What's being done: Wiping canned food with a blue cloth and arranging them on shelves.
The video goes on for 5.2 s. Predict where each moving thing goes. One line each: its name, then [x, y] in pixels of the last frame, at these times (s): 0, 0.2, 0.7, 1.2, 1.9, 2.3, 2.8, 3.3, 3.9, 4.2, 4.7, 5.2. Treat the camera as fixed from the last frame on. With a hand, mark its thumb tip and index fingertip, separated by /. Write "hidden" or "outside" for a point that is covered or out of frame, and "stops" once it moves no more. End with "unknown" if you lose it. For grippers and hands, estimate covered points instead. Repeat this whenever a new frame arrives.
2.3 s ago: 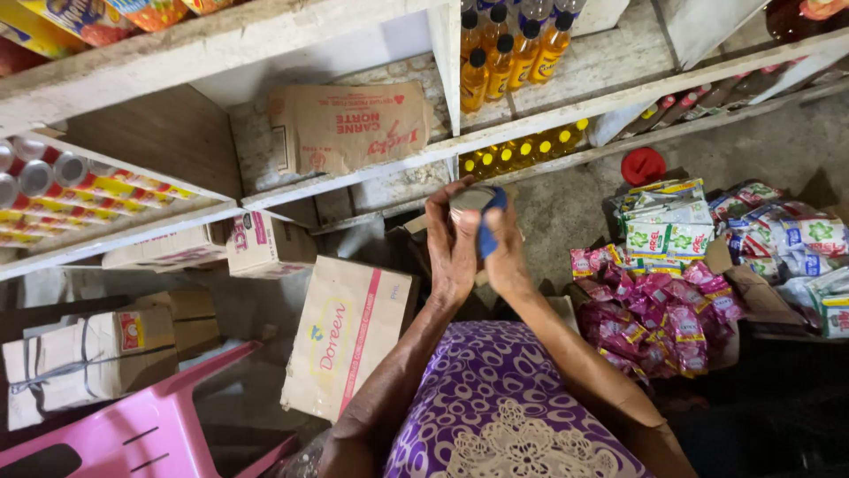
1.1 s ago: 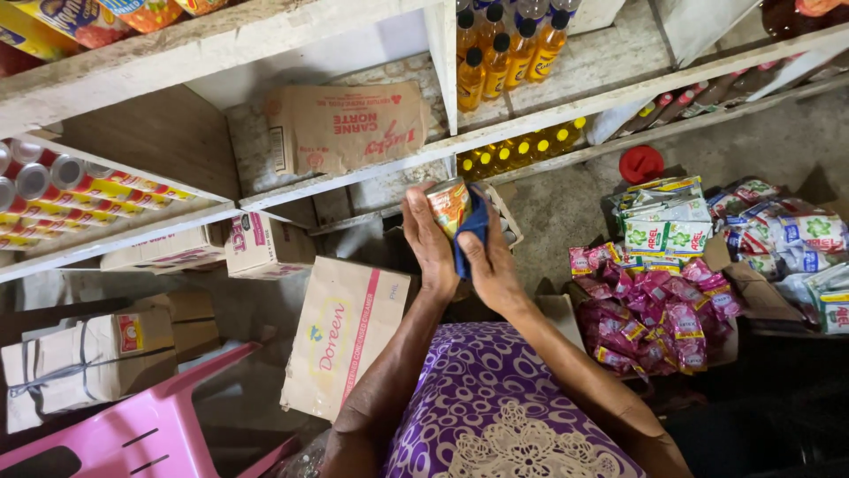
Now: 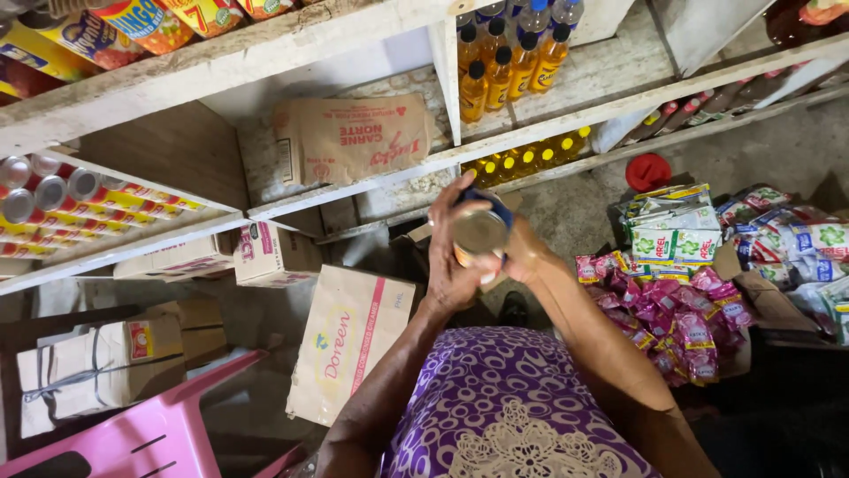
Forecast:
orange Lucky 7 can: [479, 238] [445, 222] [431, 210] [415, 197] [416, 203] [411, 199] [441, 234] [444, 226] [445, 227] [445, 222] [450, 222] hidden
blue cloth: [494, 207] [474, 226] [486, 222] [478, 209] [474, 216] [465, 228] [487, 231] [487, 225] [483, 231] [467, 237] [475, 233] [469, 229]
left hand: [506, 268]/[492, 203] [441, 216]/[425, 192] [417, 189]/[449, 187] [399, 178]/[425, 181] [398, 186]/[428, 188] [392, 182]/[420, 184] [459, 231]/[450, 201] [459, 223]/[453, 194] [461, 228]/[451, 193] [463, 234]/[447, 201] [458, 229]/[451, 193] [475, 248]/[450, 198]
right hand: [483, 191]/[459, 200] [474, 196]/[456, 217] [464, 247]/[459, 228] [449, 236]/[446, 216] [456, 246]/[448, 226] [456, 264]/[452, 248] [463, 266]/[468, 260] [464, 257]/[455, 228] [465, 259]/[456, 234] [463, 263]/[446, 244] [464, 266]/[449, 247] [462, 243]/[460, 235]

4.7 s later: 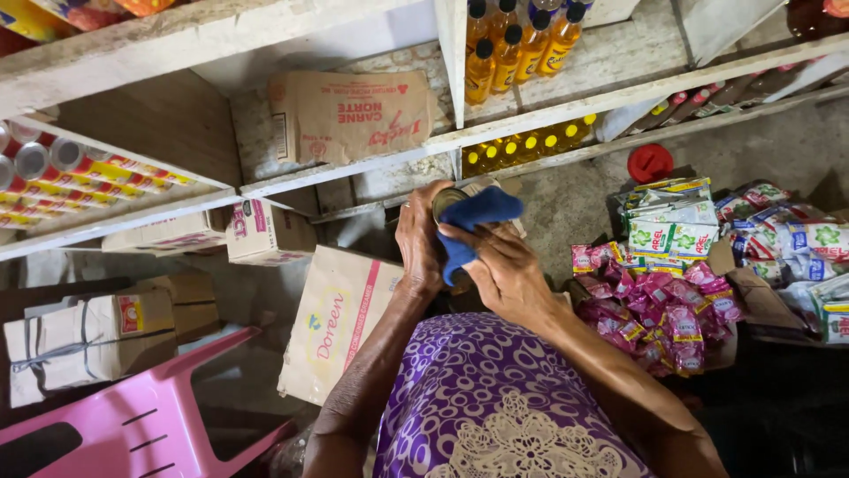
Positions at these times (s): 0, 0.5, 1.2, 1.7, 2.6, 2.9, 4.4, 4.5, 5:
orange Lucky 7 can: [448, 208] hidden hidden [449, 202] [449, 198] [464, 234] [455, 214] [444, 198] [424, 187]
blue cloth: [474, 220] [468, 216] [462, 212] [465, 236] [470, 219] [483, 217] [480, 230] [475, 228] [452, 194]
left hand: [456, 216]/[450, 179] [472, 236]/[449, 183] [425, 197]/[465, 206] [438, 192]/[438, 183] [448, 195]/[454, 177] [453, 191]/[462, 189] [490, 232]/[438, 175] [464, 204]/[423, 174] [424, 192]/[441, 181]
right hand: [461, 254]/[446, 234] [460, 231]/[458, 222] [450, 239]/[446, 196] [450, 228]/[472, 199] [470, 203]/[467, 189] [479, 175]/[458, 184] [488, 182]/[475, 207] [483, 191]/[476, 210] [441, 238]/[433, 204]

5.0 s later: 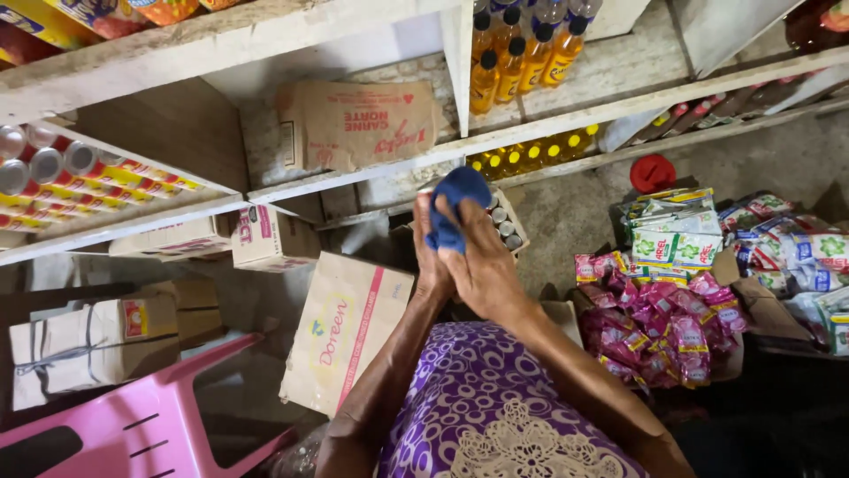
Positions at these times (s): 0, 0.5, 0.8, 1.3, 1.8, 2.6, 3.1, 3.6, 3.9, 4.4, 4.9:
orange Lucky 7 can: [430, 197] [438, 198] [461, 206] [460, 194] [439, 192] [482, 209] [458, 222] [450, 214] [464, 219] [441, 200] [372, 43]
blue cloth: [458, 203] [466, 231] [477, 224] [481, 214] [467, 223] [504, 218] [487, 218] [482, 227] [487, 220] [466, 220] [459, 166]
left hand: [430, 201]/[446, 190] [431, 195]/[434, 187] [445, 200]/[453, 185] [458, 198]/[450, 173] [427, 191]/[426, 178] [510, 225]/[480, 182] [489, 236]/[458, 192] [477, 226]/[445, 186] [483, 232]/[465, 186] [439, 211]/[456, 197] [305, 30]/outside
right hand: [446, 247]/[439, 214] [468, 200]/[442, 187] [492, 197]/[449, 187] [488, 221]/[453, 210] [472, 226]/[438, 207] [522, 207]/[493, 187] [494, 252]/[471, 227] [482, 249]/[474, 226] [480, 154]/[453, 148] [463, 208]/[455, 174] [479, 64]/[468, 74]

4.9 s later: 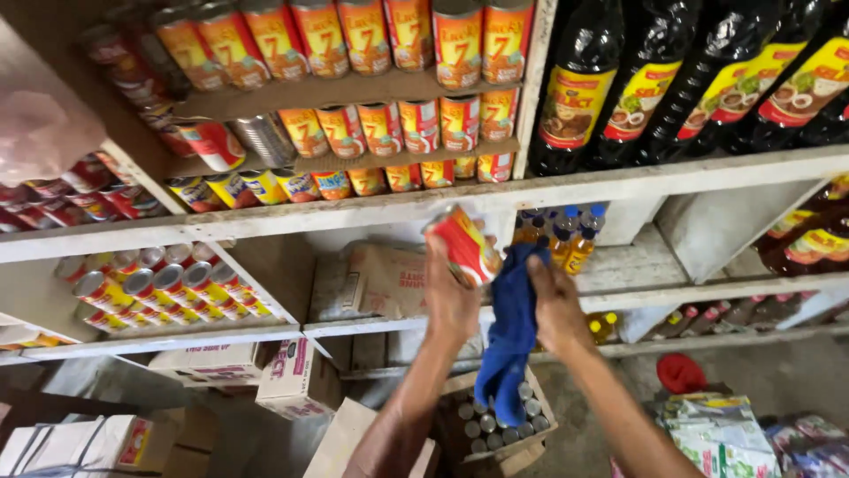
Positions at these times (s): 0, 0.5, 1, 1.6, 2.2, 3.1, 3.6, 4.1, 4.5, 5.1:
orange Lucky 7 can: [463, 246] [424, 125] [416, 27] [421, 32] [412, 57] hidden hidden hidden hidden hidden
orange Lucky 7 can: hidden hidden hidden hidden hidden [464, 437] [464, 437] [467, 430] [475, 414] [515, 375]
blue cloth: [509, 332] [487, 257] [450, 224] [475, 203] [479, 272] outside outside outside outside [553, 387]
left hand: [427, 236]/[453, 215] [450, 141]/[399, 96] [440, 34]/outside [434, 64]/[409, 16] [427, 93]/[400, 48] [461, 439]/[452, 431] [495, 430]/[490, 408] [498, 419]/[487, 401] [509, 408]/[493, 387] [537, 366]/[536, 351]
right hand: [529, 264]/[519, 269] [466, 182]/[462, 149] [435, 108]/[435, 65] [448, 113]/[447, 69] [500, 228]/[502, 245] outside outside unknown

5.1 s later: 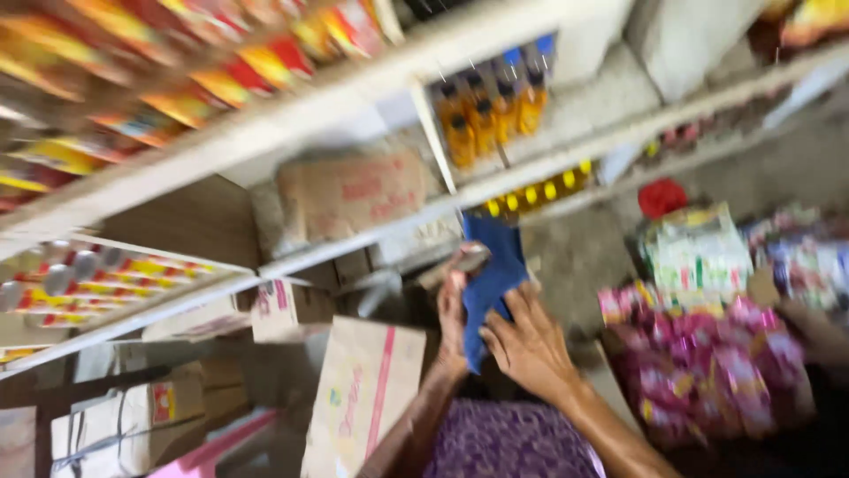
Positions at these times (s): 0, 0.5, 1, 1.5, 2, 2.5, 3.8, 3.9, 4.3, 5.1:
orange Lucky 7 can: [467, 262] [463, 248] [449, 218] [446, 240] [448, 243] [477, 286] [470, 277] [473, 289] [464, 277] [454, 282]
blue cloth: [491, 276] [475, 303] [471, 246] [467, 285] [462, 283] [495, 266] [499, 264] [497, 268] [481, 286] [492, 276]
left hand: [460, 263]/[464, 241] [441, 273]/[438, 229] [416, 238]/[425, 206] [416, 263]/[426, 215] [412, 260]/[423, 227] [426, 303]/[462, 244] [464, 293]/[441, 258] [454, 301]/[446, 256] [451, 299]/[437, 256] [486, 314]/[436, 255]
right hand: [488, 326]/[491, 311] [448, 274]/[448, 243] [480, 253]/[471, 239] [454, 261]/[452, 242] [450, 279]/[463, 236] [498, 254]/[490, 248] [502, 281]/[496, 277] [501, 268]/[489, 280] [456, 295]/[461, 258] [478, 281]/[482, 269]

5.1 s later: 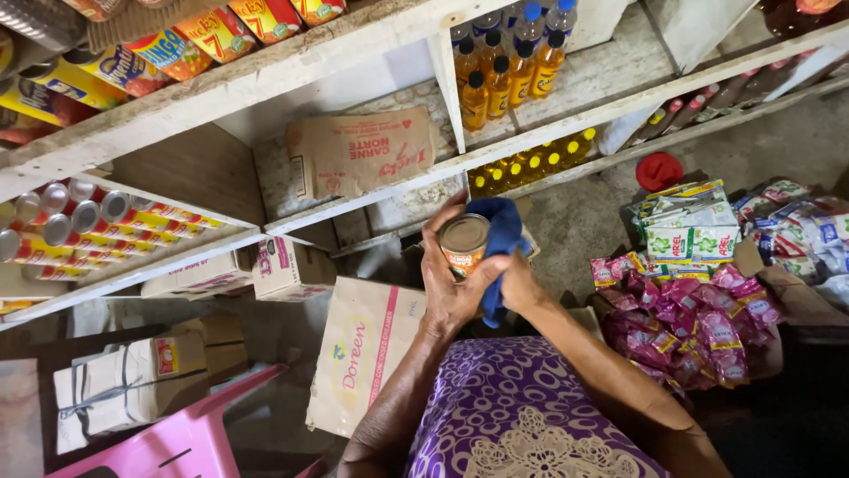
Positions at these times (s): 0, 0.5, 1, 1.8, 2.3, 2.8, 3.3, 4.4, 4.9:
orange Lucky 7 can: [464, 243] [442, 235] [432, 222] [421, 223] [419, 217] [426, 223] [429, 231] hidden [471, 246]
blue cloth: [501, 239] [484, 230] [489, 226] [475, 236] [473, 229] [487, 235] [501, 234] [486, 230] [496, 230]
left hand: [517, 267]/[464, 207] [403, 217]/[429, 192] [403, 195]/[434, 191] [387, 198]/[416, 195] [386, 194]/[414, 194] [388, 206]/[408, 190] [470, 233]/[427, 198] [478, 234]/[474, 208] [469, 231]/[473, 211]
right hand: [488, 244]/[491, 232] [496, 234]/[486, 244] [458, 213]/[465, 208] [459, 239]/[464, 233] [454, 240]/[465, 213] [469, 241]/[475, 220] [507, 226]/[516, 223] [463, 236]/[477, 207] [486, 228]/[485, 219]

